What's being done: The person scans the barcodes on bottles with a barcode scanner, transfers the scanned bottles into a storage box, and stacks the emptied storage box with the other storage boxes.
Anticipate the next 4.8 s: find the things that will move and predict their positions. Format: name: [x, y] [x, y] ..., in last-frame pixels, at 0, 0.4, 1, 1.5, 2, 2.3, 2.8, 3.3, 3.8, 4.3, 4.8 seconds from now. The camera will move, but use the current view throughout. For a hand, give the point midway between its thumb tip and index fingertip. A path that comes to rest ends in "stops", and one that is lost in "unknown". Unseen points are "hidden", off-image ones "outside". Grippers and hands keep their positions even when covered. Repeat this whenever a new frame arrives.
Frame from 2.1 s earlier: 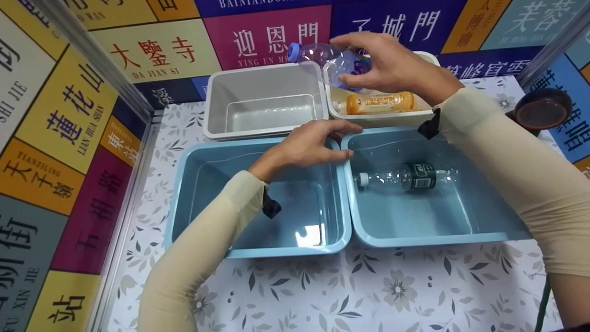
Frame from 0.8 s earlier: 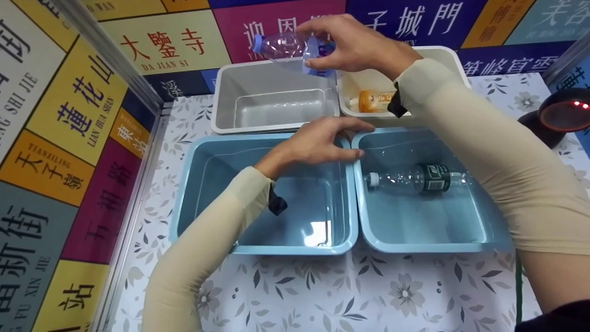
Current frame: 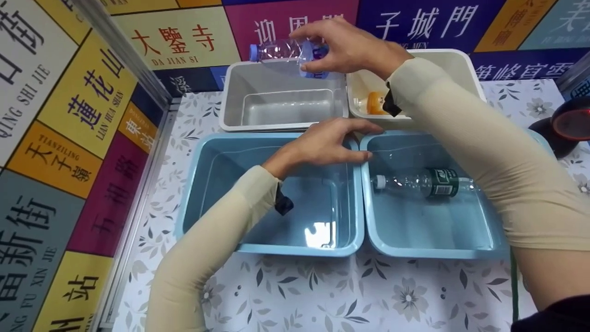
clear bottle with blue cap and purple label: [292, 57] [288, 60] [290, 121] stops
right hand: [302, 51] [300, 50] [305, 48] [308, 55] [334, 57] [354, 58] [382, 59] [400, 79] [427, 91] [442, 110] [447, 128]

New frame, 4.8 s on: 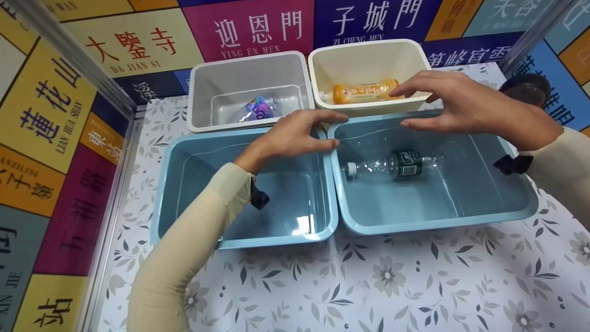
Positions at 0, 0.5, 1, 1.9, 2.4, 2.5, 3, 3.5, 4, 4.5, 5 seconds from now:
clear bottle with white cap and green label: [395, 165] [395, 165] [395, 165] [395, 165] [395, 165] [395, 165] [394, 174] [396, 161] [408, 149] [418, 136] [431, 117]
right hand: [404, 110] [403, 128] [398, 147] [392, 167] [391, 168] [390, 168] [390, 172] [388, 163] [398, 151] [406, 137] [418, 116]

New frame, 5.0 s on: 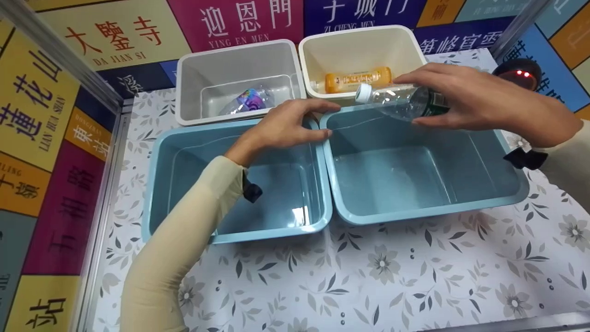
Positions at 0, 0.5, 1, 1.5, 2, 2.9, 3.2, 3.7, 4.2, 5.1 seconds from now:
clear bottle with white cap and green label: [424, 103] [435, 94] [452, 79] [471, 70] [489, 66] [509, 70] [515, 70] [513, 73] [513, 74] [501, 80]
right hand: [411, 103] [423, 91] [443, 75] [463, 62] [484, 53] [505, 54] [510, 55] [507, 58] [508, 52] [502, 53]

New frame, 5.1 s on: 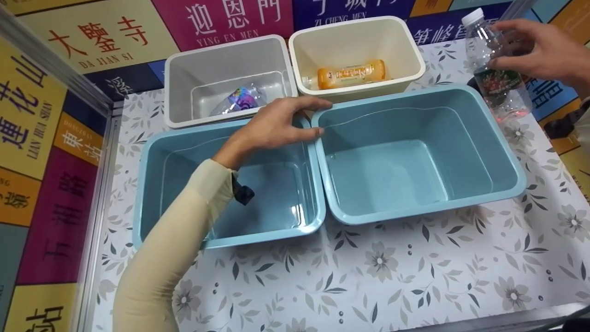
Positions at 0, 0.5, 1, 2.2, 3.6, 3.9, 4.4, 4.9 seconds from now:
clear bottle with white cap and green label: [497, 69] [493, 67] [491, 71] [508, 71] [510, 68] [507, 70] [500, 71] [509, 73]
right hand: [497, 42] [502, 39] [501, 40] [518, 38] [511, 41] [505, 48] [505, 49] [512, 46]

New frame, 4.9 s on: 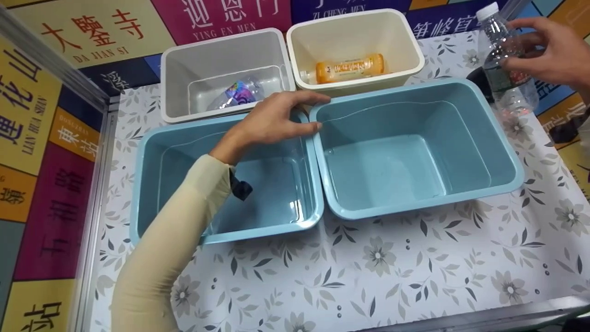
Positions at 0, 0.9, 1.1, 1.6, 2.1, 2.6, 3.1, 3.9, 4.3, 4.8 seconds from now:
clear bottle with white cap and green label: [508, 66] [506, 70] [510, 66] [510, 60] [494, 48] [484, 38] [452, 24] [401, 22] [374, 25] [344, 32]
right hand: [511, 40] [510, 43] [509, 43] [505, 39] [492, 28] [477, 17] [448, 17] [395, 17] [368, 21] [340, 30]

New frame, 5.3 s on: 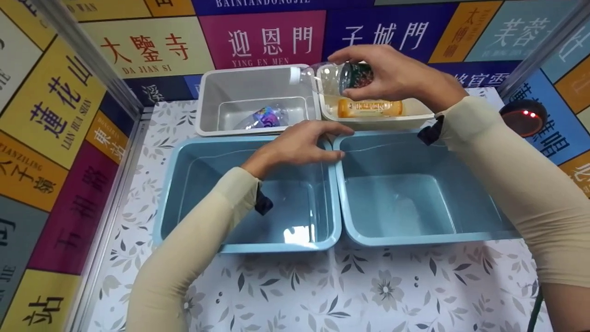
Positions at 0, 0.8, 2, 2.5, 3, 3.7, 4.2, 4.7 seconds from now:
clear bottle with white cap and green label: [347, 79] [308, 81] [272, 92] [269, 100] hidden hidden hidden hidden
right hand: [344, 76] [305, 79] [270, 89] [266, 92] [273, 87] [281, 85] [294, 84] [311, 82]

